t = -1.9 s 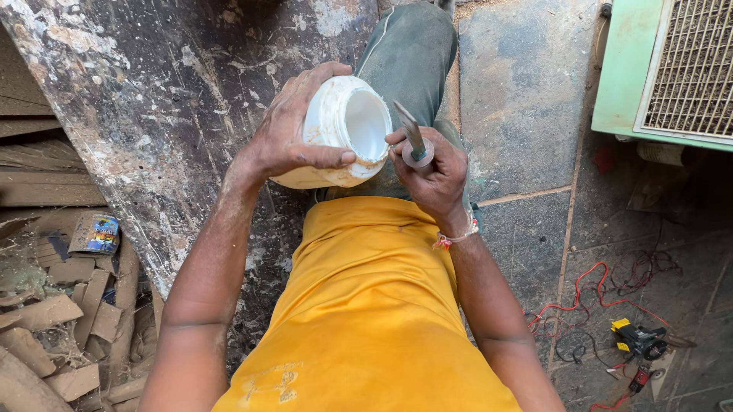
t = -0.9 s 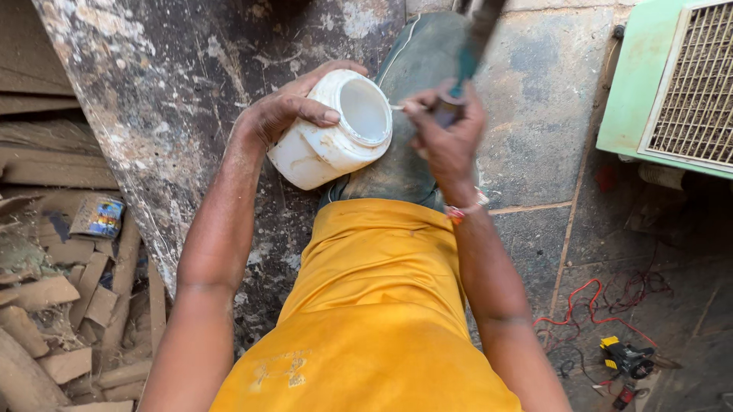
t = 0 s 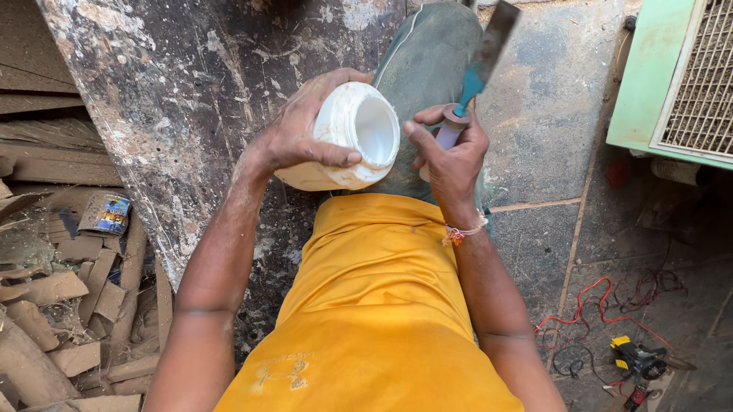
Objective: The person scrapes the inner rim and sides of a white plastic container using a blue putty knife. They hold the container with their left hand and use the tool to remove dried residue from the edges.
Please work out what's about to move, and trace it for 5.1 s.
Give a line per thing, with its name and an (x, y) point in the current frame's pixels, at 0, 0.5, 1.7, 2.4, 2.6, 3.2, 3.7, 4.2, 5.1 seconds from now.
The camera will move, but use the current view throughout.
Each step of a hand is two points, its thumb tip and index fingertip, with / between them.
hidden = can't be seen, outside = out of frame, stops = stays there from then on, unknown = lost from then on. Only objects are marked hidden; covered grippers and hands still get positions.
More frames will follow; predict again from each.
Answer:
small white plastic jar with blue label: (338, 137) (328, 159) (298, 139) (295, 134) (289, 138) (282, 145) (242, 148) (229, 153) (206, 132)
blue putty knife with pale handle: (462, 108) (425, 107) (324, 129) (318, 122) (312, 121) (333, 161) (446, 146) (421, 126) (409, 129)
left hand: (355, 163)/(360, 79) (333, 218)/(310, 117) (340, 185)/(282, 119) (334, 179)/(263, 119) (334, 180)/(257, 122) (326, 183)/(237, 128) (310, 196)/(175, 146) (307, 182)/(182, 180) (160, 143)/(196, 103)
right hand: (406, 128)/(423, 121) (398, 141)/(408, 120) (335, 142)/(338, 144) (324, 121)/(332, 110) (331, 127)/(335, 123) (356, 183)/(386, 169) (479, 175)/(476, 167) (425, 175)/(435, 155) (415, 173)/(426, 157)

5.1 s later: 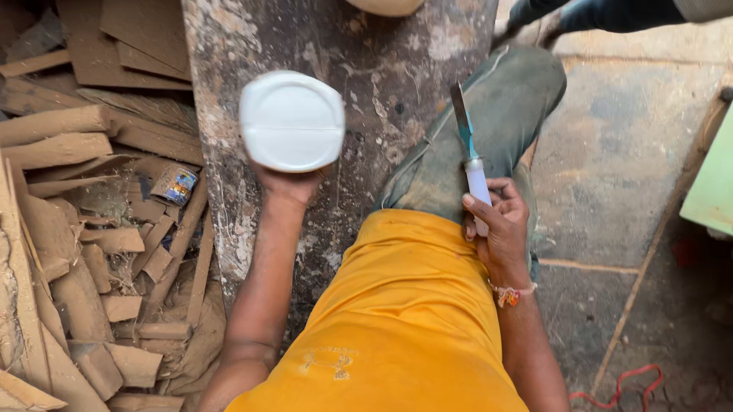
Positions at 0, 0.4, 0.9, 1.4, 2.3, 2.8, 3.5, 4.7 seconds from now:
small white plastic jar with blue label: (292, 124) (290, 136) (276, 127) (210, 4) outside stops
blue putty knife with pale handle: (472, 156) (472, 160) (473, 157) (472, 150) (460, 146) (465, 148) (495, 145) (434, 155)
large stained white plastic jar with yellow handle: (386, 5) (386, 5) (386, 5) (386, 5) outside outside (344, 112) (338, 117)
left hand: (248, 128)/(285, 100) (263, 138)/(300, 119) (246, 134)/(282, 106) (236, 10)/outside outside (398, 8)/outside (351, 167)/(285, 74) (312, 46)/(325, 22)
right hand: (470, 198)/(483, 186) (468, 195)/(481, 186) (469, 191)/(482, 183) (468, 190)/(480, 184) (457, 188)/(466, 181) (462, 189)/(472, 183) (481, 199)/(505, 180) (452, 199)/(462, 172)

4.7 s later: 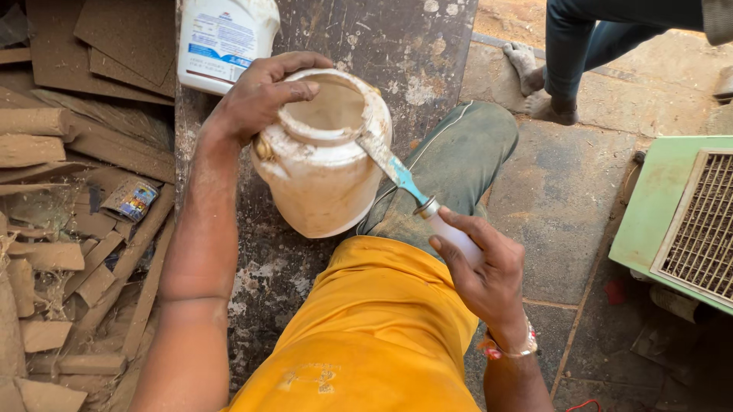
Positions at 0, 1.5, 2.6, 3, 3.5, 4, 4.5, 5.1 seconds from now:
blue putty knife with pale handle: (420, 200) (431, 174) (408, 186) (407, 186) (427, 192) (432, 195) (423, 193) (430, 169)
left hand: (311, 90)/(324, 69) (292, 105)/(314, 76) (288, 110)/(308, 81) (290, 109)/(311, 79) (283, 107)/(305, 75) (291, 107)/(317, 72) (290, 109)/(314, 74) (293, 109)/(319, 71)
right hand: (435, 243)/(444, 218) (454, 216)/(457, 193) (416, 217)/(428, 193) (411, 220)/(424, 198) (441, 228)/(453, 202) (443, 230)/(450, 201) (431, 229)/(445, 209) (450, 209)/(458, 192)

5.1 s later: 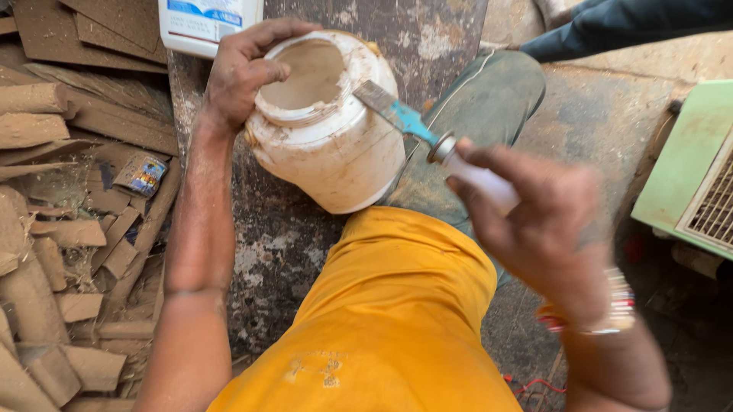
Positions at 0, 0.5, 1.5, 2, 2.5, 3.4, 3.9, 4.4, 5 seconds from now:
blue putty knife with pale handle: (435, 143) (442, 166) (433, 147) (448, 161) (416, 155) (428, 165) (417, 163) (401, 157) (398, 30)
left hand: (280, 75)/(307, 29) (281, 76)/(309, 34) (284, 75)/(312, 31) (283, 75)/(312, 33) (280, 76)/(307, 34) (283, 70)/(308, 32) (274, 74)/(295, 35) (271, 73)/(293, 36) (299, 46)/(317, 10)
right hand: (457, 188)/(466, 168) (456, 206)/(471, 177) (448, 192)/(457, 165) (467, 204)/(474, 176) (427, 191)/(441, 164) (445, 214)/(451, 179) (430, 203)/(442, 178) (407, 190)/(426, 165) (388, 81)/(389, 53)

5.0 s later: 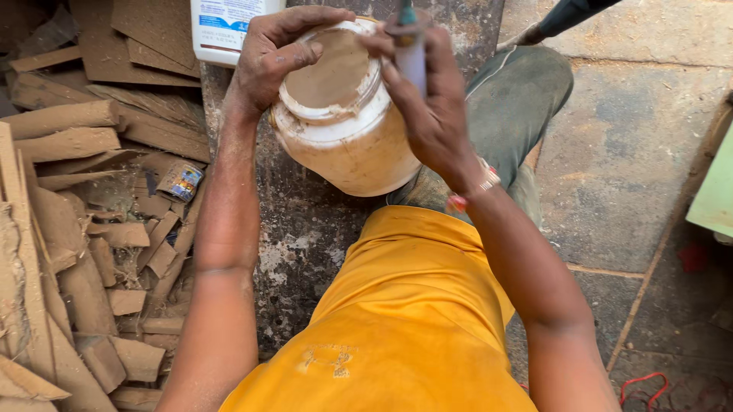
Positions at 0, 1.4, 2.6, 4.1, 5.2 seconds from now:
blue putty knife with pale handle: (407, 25) (385, 21) (367, 36) (417, 97) (457, 177)
large stained white plastic jar with yellow handle: (348, 110) (347, 109) (334, 112) (339, 160) (349, 155)
left hand: (317, 48)/(335, 14) (333, 87)/(327, 91) (300, 89)/(301, 91) (317, 86)/(326, 85) (368, 186)/(324, 96)
right hand: (397, 75)/(398, 48) (368, 64)/(377, 48) (356, 74)/(363, 53) (405, 126)/(407, 116) (482, 198)/(479, 178)

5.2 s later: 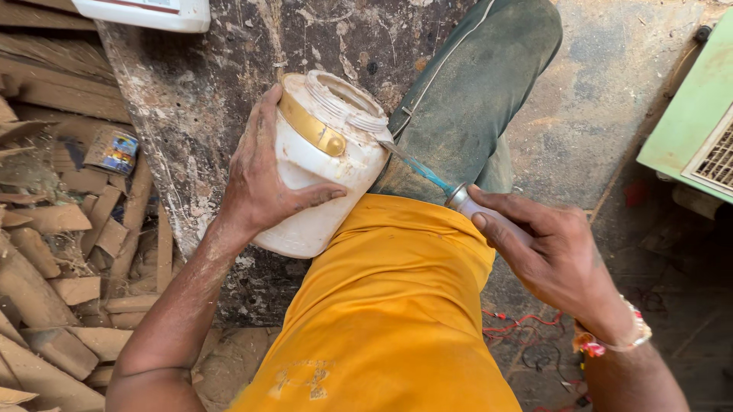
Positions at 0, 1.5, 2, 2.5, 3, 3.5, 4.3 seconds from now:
blue putty knife with pale handle: (450, 192) (433, 169) (426, 177) (415, 161) (418, 162) (428, 154) (423, 158)
large stained white plastic jar with yellow handle: (317, 162) (288, 152) (295, 156) (302, 162) stops
left hand: (345, 198)/(274, 87) (303, 171)/(247, 41) (309, 178)/(284, 64) (317, 178)/(278, 73) (315, 179)/(272, 77) (315, 182)/(263, 85) (319, 182)/(261, 85)
right hand: (480, 220)/(475, 192) (449, 205)/(457, 174) (446, 203)/(445, 179) (433, 184)/(434, 164) (438, 184)/(436, 165) (446, 174)/(444, 152) (449, 182)/(450, 158)

